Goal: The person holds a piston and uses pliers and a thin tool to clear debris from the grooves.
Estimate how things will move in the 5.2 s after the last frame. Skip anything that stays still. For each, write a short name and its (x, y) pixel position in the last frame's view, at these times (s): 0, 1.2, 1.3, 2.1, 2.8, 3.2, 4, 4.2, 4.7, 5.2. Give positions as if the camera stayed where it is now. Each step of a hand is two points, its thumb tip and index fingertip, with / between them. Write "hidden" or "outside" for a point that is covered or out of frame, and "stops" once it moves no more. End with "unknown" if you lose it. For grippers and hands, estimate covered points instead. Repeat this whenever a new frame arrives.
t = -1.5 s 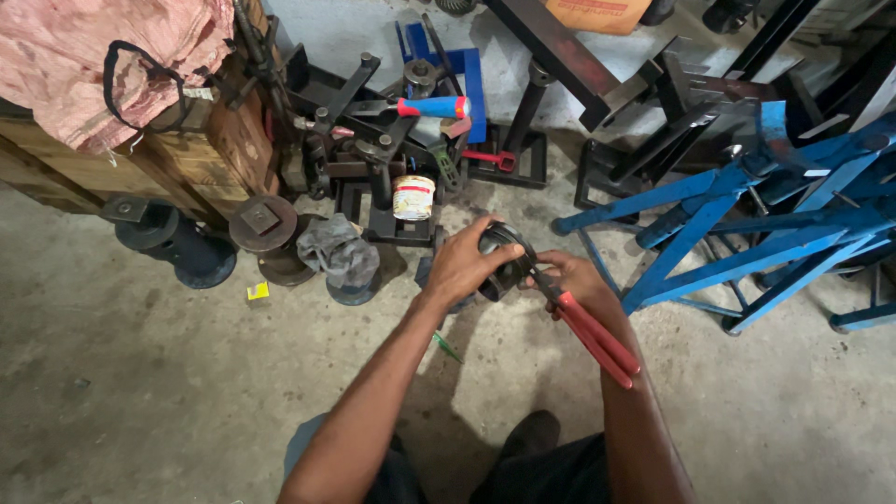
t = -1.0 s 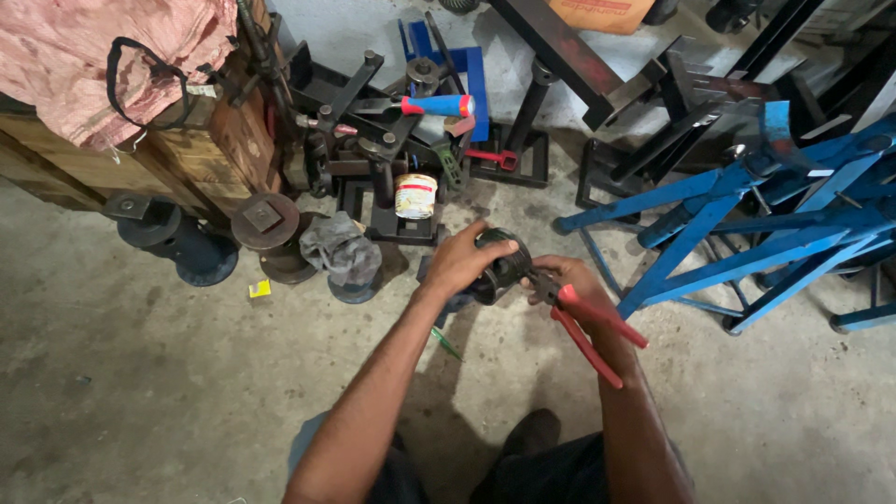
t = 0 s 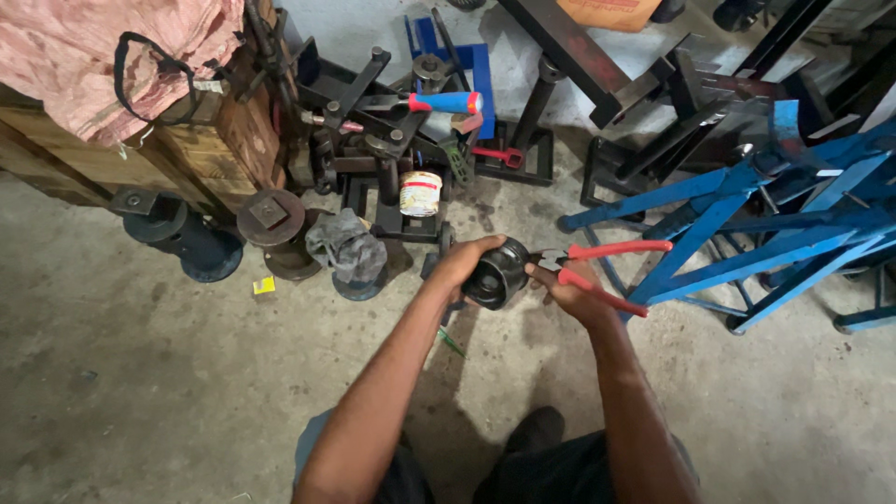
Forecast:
dark metal piston: (497, 273) (525, 251) (526, 250) (543, 250) (552, 244) (531, 247) (505, 219) (485, 206) (504, 216) (492, 193)
red-handled pliers: (588, 272) (536, 287) (536, 287) (536, 287) (536, 287) (536, 287) (536, 287) (536, 287) (534, 226) (533, 183)
left hand: (500, 237)/(505, 254) (511, 220)/(517, 217) (510, 221)/(516, 218) (546, 244)/(527, 197) (532, 230)/(530, 207) (535, 230)/(515, 204) (464, 194)/(508, 199) (459, 192)/(486, 195) (483, 199)/(490, 194) (473, 178)/(483, 175)
right hand: (526, 272)/(536, 275) (563, 241)/(562, 222) (564, 241)/(564, 223) (575, 248)/(559, 219) (592, 242)/(556, 223) (552, 246)/(559, 210) (578, 222)/(562, 197) (546, 221)/(540, 214) (508, 242)/(511, 239) (509, 230)/(507, 231)

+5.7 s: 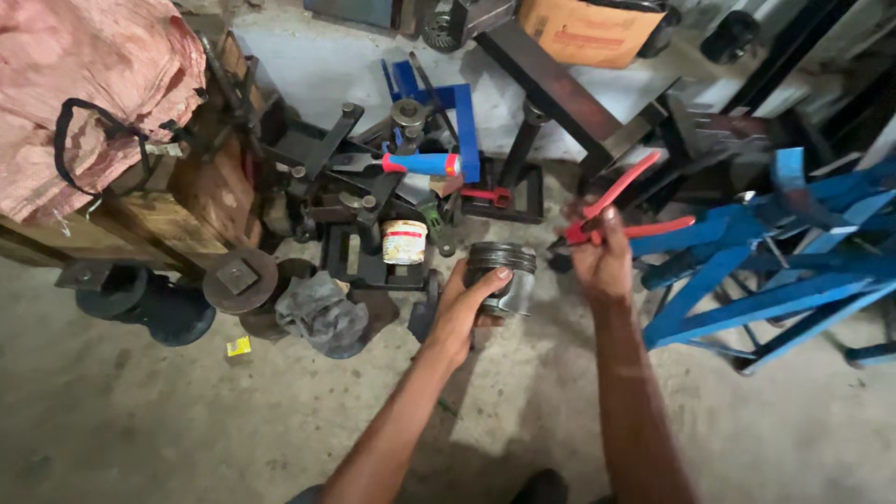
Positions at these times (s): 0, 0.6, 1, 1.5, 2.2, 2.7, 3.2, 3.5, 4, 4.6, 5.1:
dark metal piston: (501, 277) (505, 287) (510, 305) (511, 305) (513, 309) (510, 312) (509, 314) (512, 315) (509, 318) (488, 294) (482, 286)
red-handled pliers: (613, 218) (622, 257) (569, 272) (539, 291) (533, 305) (562, 300) (576, 311) (581, 312) (575, 306) (521, 279) (469, 402)
left hand: (501, 275)/(493, 259) (513, 282)/(503, 266) (520, 304)/(513, 289) (521, 301)/(517, 289) (522, 303)/(515, 295) (519, 306)/(513, 297) (518, 306)/(507, 297) (520, 308)/(510, 296) (515, 310)/(507, 298) (485, 277)/(465, 271) (473, 265)/(460, 270)
right hand: (607, 205)/(588, 197) (721, 220)/(665, 176) (635, 238)/(616, 166) (602, 235)/(583, 172) (582, 247)/(568, 187) (606, 256)/(578, 232) (607, 255)/(596, 264) (620, 259)/(605, 274) (616, 244)/(589, 247) (519, 280)/(526, 268) (513, 271)/(526, 242)

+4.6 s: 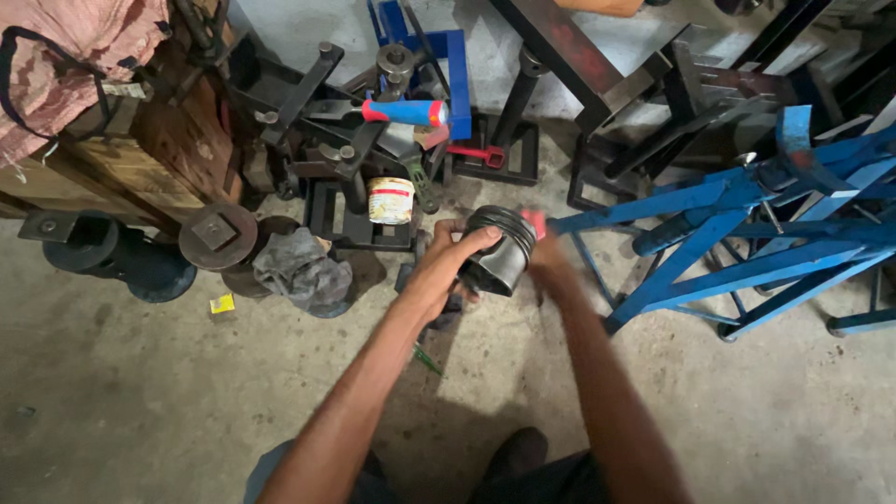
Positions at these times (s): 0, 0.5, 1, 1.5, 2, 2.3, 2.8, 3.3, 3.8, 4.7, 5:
dark metal piston: (496, 251) (489, 243) (525, 225) (534, 242) (528, 243) (529, 246) (481, 246) (494, 243) (493, 246) (498, 246) (506, 243)
red-handled pliers: (533, 224) (486, 345) stops
left hand: (492, 232)/(471, 229) (480, 221)/(466, 229) (523, 252)/(482, 211) (545, 279)/(510, 217) (545, 281)/(501, 224) (493, 229)/(483, 202) (451, 217)/(457, 225) (494, 237)/(471, 224) (479, 225)/(485, 232) (498, 237)/(478, 236) (520, 253)/(477, 225)
right hand: (526, 239)/(532, 226) (520, 228)/(532, 199) (548, 249)/(563, 218) (548, 256)/(551, 239) (544, 245)/(547, 237) (512, 261)/(504, 240) (525, 251)/(541, 216) (503, 263)/(535, 210) (507, 274)/(530, 212) (513, 269)/(531, 220) (521, 260)/(539, 221)

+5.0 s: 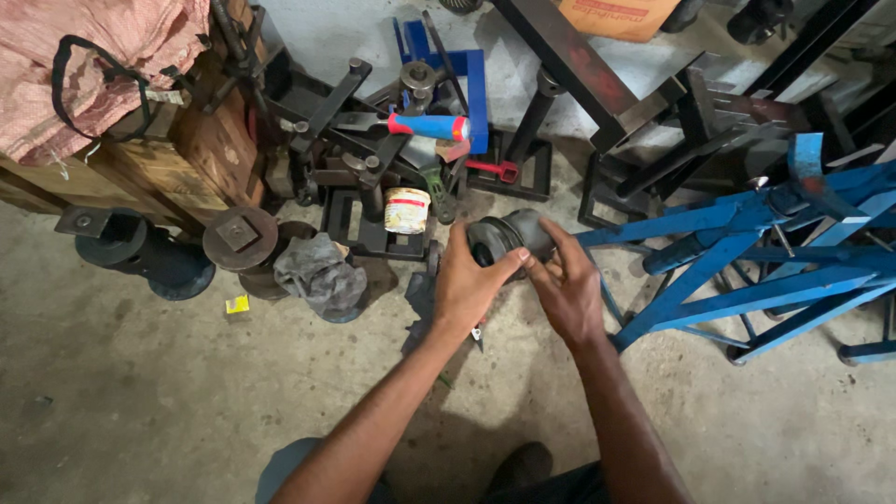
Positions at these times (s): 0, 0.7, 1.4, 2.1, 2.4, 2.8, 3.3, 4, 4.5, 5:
dark metal piston: (510, 242) (524, 247) (522, 258) (521, 256) (539, 244) (542, 249) (539, 242) (483, 231) stops
left hand: (524, 251)/(482, 224) (528, 279)/(502, 210) (525, 296)/(524, 222) (536, 289)/(518, 207) (502, 230)/(499, 204) (507, 237)/(505, 217) (538, 258)/(505, 207) (449, 208)/(477, 209) (443, 208)/(483, 216) (438, 207)/(492, 218)
right hand: (524, 260)/(543, 222) (552, 255)/(560, 218) (543, 259)/(545, 232) (551, 245)/(535, 219) (574, 238)/(542, 221) (572, 239)/(540, 226) (561, 233)/(528, 220) (515, 248)/(524, 218) (496, 278)/(519, 227) (522, 242)/(529, 235)

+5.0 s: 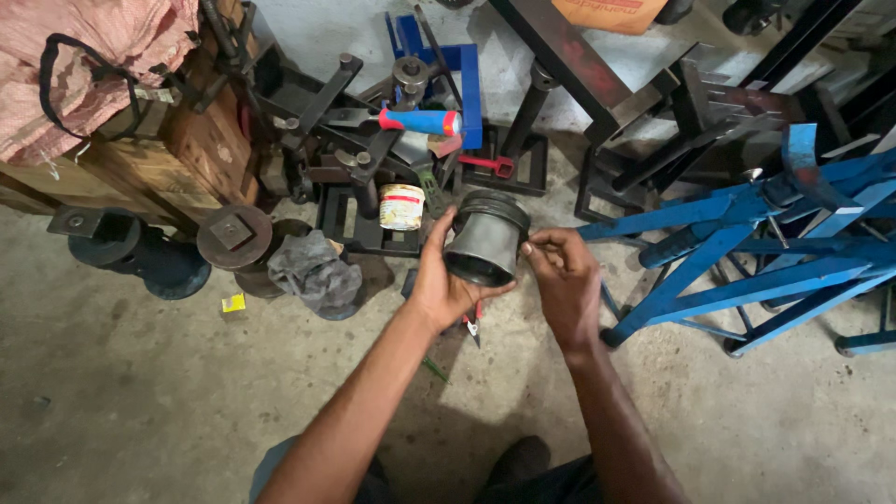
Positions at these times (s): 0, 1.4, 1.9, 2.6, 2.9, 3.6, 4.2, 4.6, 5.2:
dark metal piston: (486, 239) (497, 235) (511, 238) (533, 230) (534, 233) (534, 238) (535, 241) (539, 243) (517, 254)
left hand: (443, 212)/(496, 223) (452, 215)/(506, 226) (464, 221)/(525, 242) (530, 248)/(488, 206) (533, 250)/(497, 209) (522, 259)/(506, 248) (522, 257)/(501, 229) (524, 262)/(501, 214) (492, 231)/(498, 233)
right hand: (528, 248)/(534, 240) (530, 261)/(539, 222) (521, 281)/(547, 206) (564, 239)/(557, 221) (556, 238)/(556, 221) (535, 246)/(574, 231) (531, 251)/(565, 237) (532, 255)/(572, 240) (558, 240)/(538, 240)

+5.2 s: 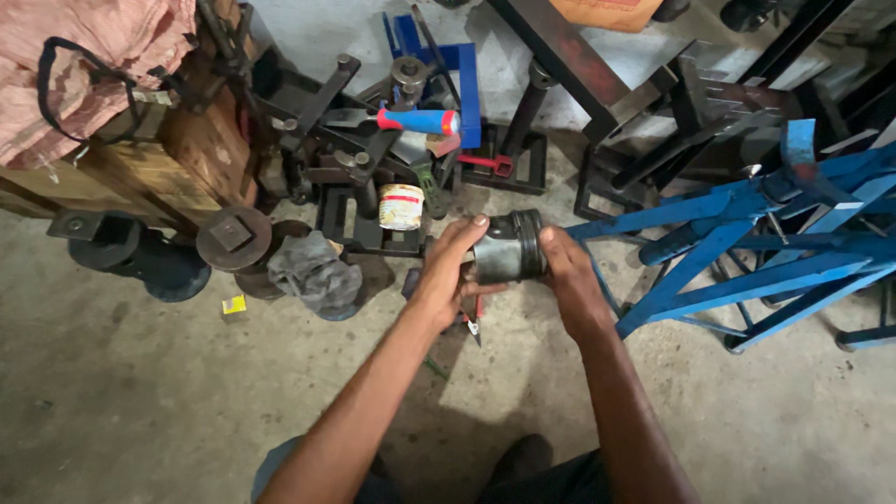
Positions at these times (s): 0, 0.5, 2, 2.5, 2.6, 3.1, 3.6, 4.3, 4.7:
dark metal piston: (507, 246) (478, 224) (497, 223) (490, 228) (490, 227) (485, 226) (492, 239) (464, 220) (458, 215)
thin green screwdriver: (435, 370) (435, 370) (435, 370) (435, 370) (435, 370) hidden hidden (505, 248) (358, 225)
left hand: (481, 224)/(488, 226) (469, 220)/(452, 204) (509, 226)/(463, 199) (479, 221)/(455, 209) (466, 221)/(454, 213) (466, 214)/(465, 218) (444, 226)/(480, 224) (406, 211)/(457, 197) (411, 210)/(433, 200)
right hand: (548, 232)/(528, 232) (507, 245)/(517, 233) (531, 247)/(536, 244) (529, 251)/(538, 240) (517, 259)/(530, 244) (529, 246)/(528, 241) (461, 285)/(461, 289) (520, 252)/(516, 252) (493, 245)/(515, 227)

